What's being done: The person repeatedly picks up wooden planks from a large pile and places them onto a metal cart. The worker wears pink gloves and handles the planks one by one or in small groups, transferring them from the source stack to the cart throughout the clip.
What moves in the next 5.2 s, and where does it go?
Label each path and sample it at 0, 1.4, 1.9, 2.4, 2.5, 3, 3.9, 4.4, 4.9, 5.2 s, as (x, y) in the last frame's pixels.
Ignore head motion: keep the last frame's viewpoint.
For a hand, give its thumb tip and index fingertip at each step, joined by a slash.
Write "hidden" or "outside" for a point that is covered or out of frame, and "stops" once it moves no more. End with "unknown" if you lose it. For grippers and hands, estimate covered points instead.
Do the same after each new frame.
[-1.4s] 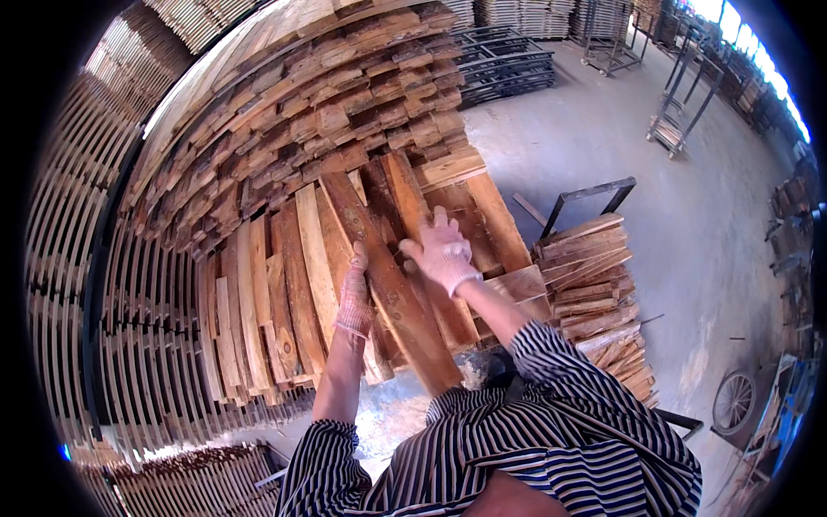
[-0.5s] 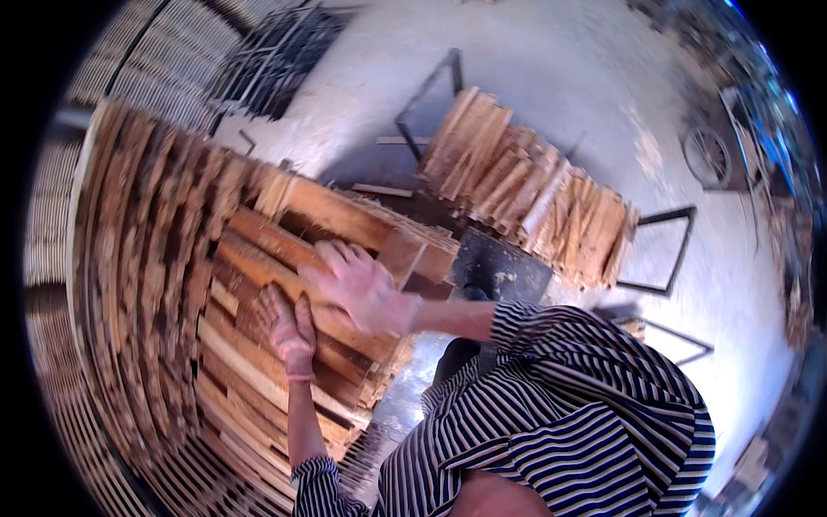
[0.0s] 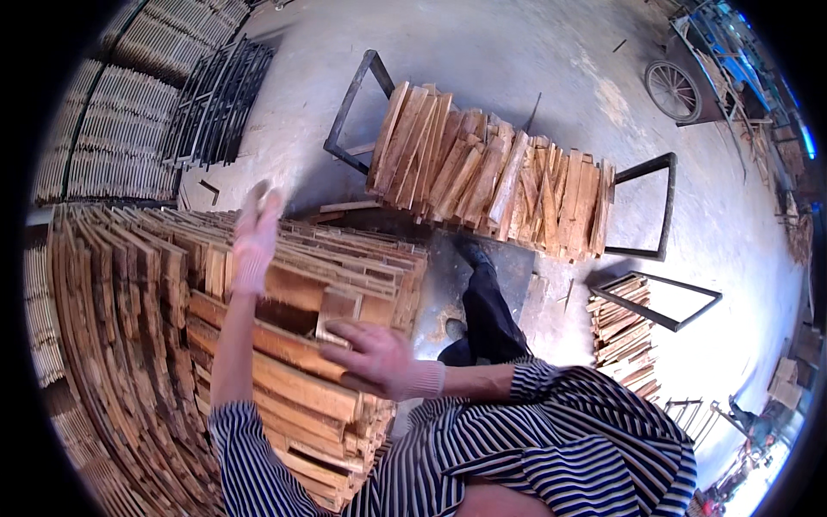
bundle of rough planks: hidden (463, 148) (471, 189) (323, 174) (278, 220) (264, 433) (270, 414) (260, 311) (260, 323) (283, 317)
left hand: (276, 197)/(264, 190) (479, 197)/(487, 198) (460, 183)/(469, 192) (365, 181)/(358, 173) (320, 230)/(317, 214) (251, 435)/(258, 406) (249, 420)/(260, 385) (288, 389)/(307, 342) (347, 393)/(398, 351) (347, 397)/(391, 346)
right hand: (347, 376)/(324, 344) (466, 162)/(471, 160) (465, 185)/(469, 189) (419, 245)/(406, 175) (367, 268)/(349, 193) (266, 352)/(248, 326) (262, 305)/(250, 278) (285, 332)/(273, 291) (256, 317)/(264, 277) (265, 315)/(265, 282)

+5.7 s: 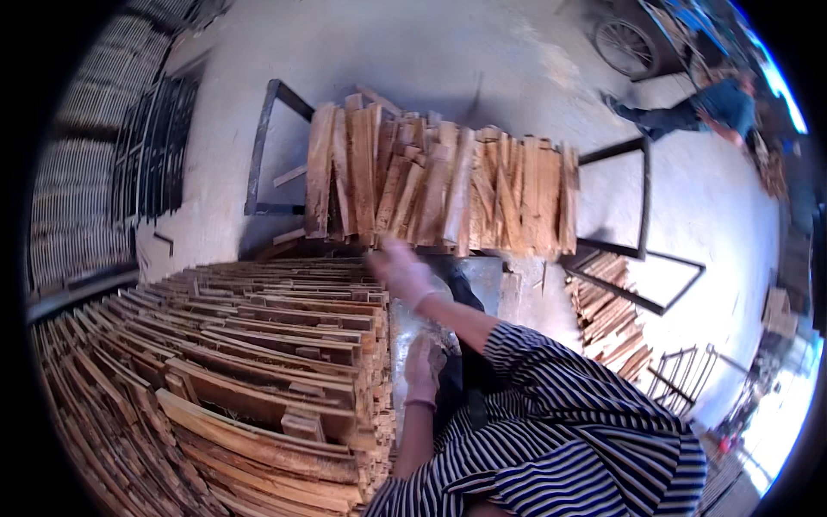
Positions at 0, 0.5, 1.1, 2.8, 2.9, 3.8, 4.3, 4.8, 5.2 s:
pale wooden plank: (459, 187) (459, 187) (463, 175) (233, 395) (236, 395) (248, 365) (256, 387) (240, 403) (242, 404)
thin wooden plank: (363, 174) (363, 174) (375, 160) hidden hidden hidden hidden hidden hidden
left hand: (427, 340)/(427, 334) (374, 228)/(359, 229) (398, 209)/(384, 208) (371, 457)/(390, 435) (371, 451)/(389, 428) unknown
right hand: (369, 264)/(377, 242) (450, 233)/(465, 227) (455, 213)/(465, 207) (233, 427)/(209, 391) (231, 424)/(209, 391) (207, 382)/(200, 357) (205, 369)/(201, 323) (205, 387)/(208, 332) (203, 388)/(209, 346)

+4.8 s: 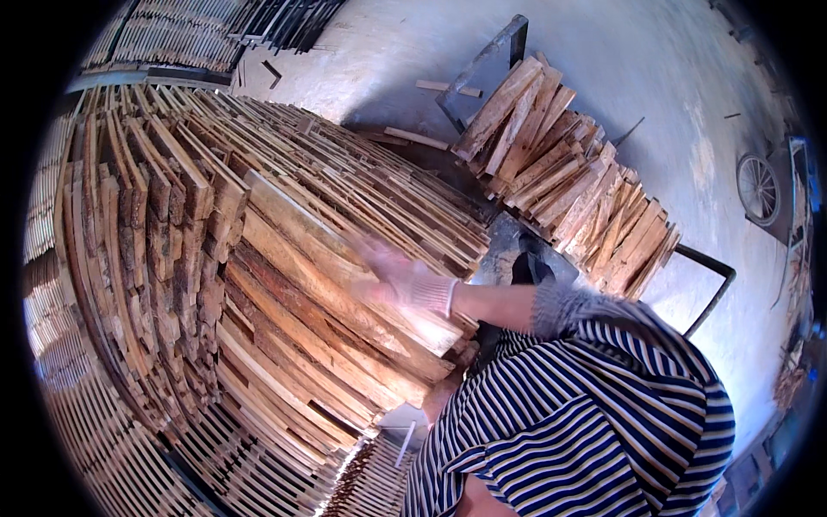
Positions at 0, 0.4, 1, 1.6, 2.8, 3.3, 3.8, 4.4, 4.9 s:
bunch of long tan planks: hidden hidden hidden hidden (612, 217) (599, 206) (603, 204) (609, 213) (492, 223)
light tan plank: hidden hidden (507, 110) (507, 110) (507, 110) (514, 96) (513, 121) (607, 202) (460, 300)
right hand: (356, 232)/(372, 183) (365, 233)/(366, 195) (460, 235)/(483, 201) (565, 272)/(567, 268) (604, 246)/(594, 244) (608, 234)/(589, 231) (588, 244)/(592, 243) (608, 308)/(630, 270) (600, 347)/(622, 301)

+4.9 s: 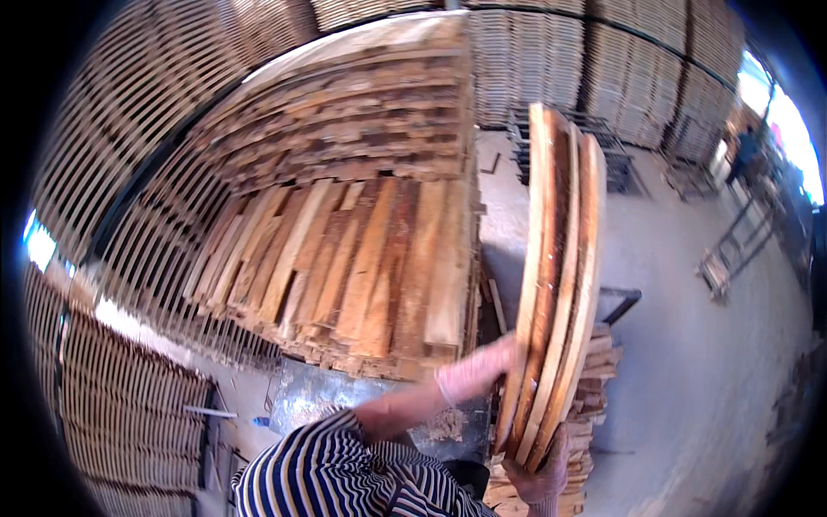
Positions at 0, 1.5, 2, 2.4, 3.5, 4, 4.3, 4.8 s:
bunch of long tan planks: (562, 291) (378, 198) (369, 295) (349, 283) (352, 276) (374, 283) (395, 285) hidden
light tan plank: (532, 284) (225, 192) (238, 260) (230, 262) (237, 261) hidden hidden hidden
left hand: (535, 347)/(542, 326) (231, 240)/(241, 202) (236, 285)/(246, 261) (229, 281)/(239, 259) (227, 279)/(238, 255) (318, 366)/(333, 355) (360, 389)/(358, 383) (528, 412)/(528, 394)
right hand: (505, 461)/(560, 425) (379, 251)/(404, 202) (381, 305)/(381, 277) (368, 290)/(363, 271) (361, 287)/(358, 269) (356, 291)/(361, 276) (453, 418)/(475, 409) (493, 461)/(498, 462)

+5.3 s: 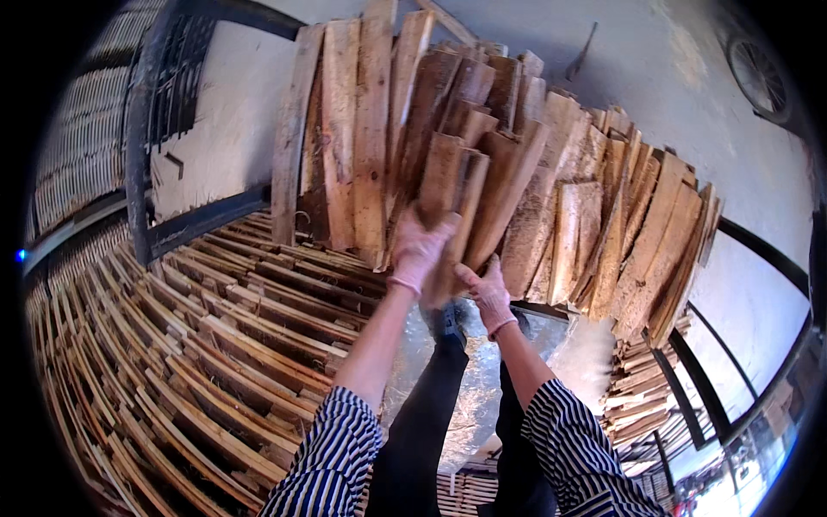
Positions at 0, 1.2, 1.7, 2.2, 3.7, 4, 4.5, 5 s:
bundle of long mixed planks: (358, 136) (346, 146) (386, 140) (374, 136) hidden hidden hidden hidden
greyish plank: (292, 132) (292, 132) (289, 126) (325, 132) hidden hidden hidden hidden
left hand: (457, 218)/(413, 205) (371, 251)/(368, 245) (309, 192)/(262, 182) (346, 198)/(301, 187) unknown
right hand: (458, 266)/(482, 254) (392, 235)/(409, 220) (455, 240)/(440, 240) (435, 219)/(411, 220) unknown

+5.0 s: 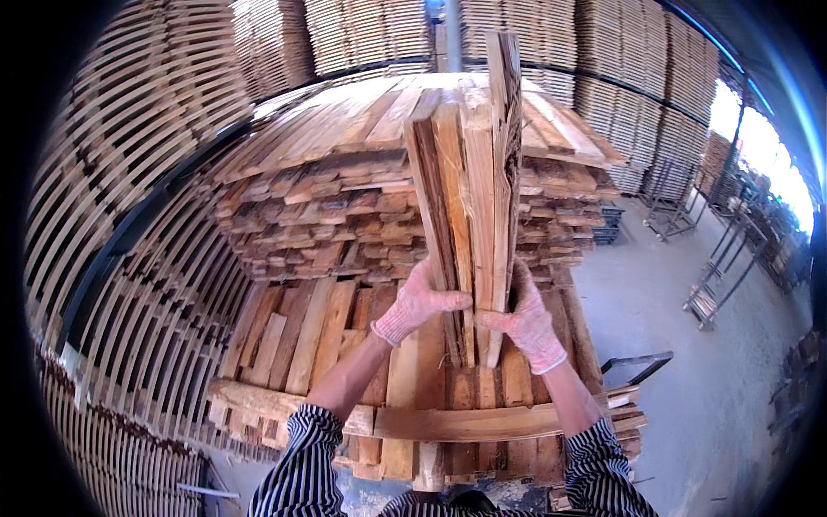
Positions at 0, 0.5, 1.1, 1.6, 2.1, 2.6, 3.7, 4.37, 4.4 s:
bundle of long mixed planks: (468, 213) (457, 340) (479, 316) (503, 315) (590, 358) hidden hidden hidden hidden
bundle of short mixed planks: hidden hidden hidden hidden (600, 475) (600, 475) (593, 481) (586, 501) (587, 503)
left hand: (469, 297)/(457, 250) (325, 328)/(327, 293) (309, 311)/(315, 292) (358, 310)/(367, 283) (543, 394)/(556, 359) (580, 481)/(573, 472) (585, 483)/(577, 478) (582, 500)/(577, 504) (583, 503)/(578, 506)
right hand: (474, 314)/(501, 250) (512, 357)/(490, 314) (514, 328)/(496, 297) (496, 300)/(502, 289) (620, 456)/(645, 443) (593, 509)/(593, 513) (592, 489)/(582, 492) (580, 515)/(572, 511) outside/(573, 513)

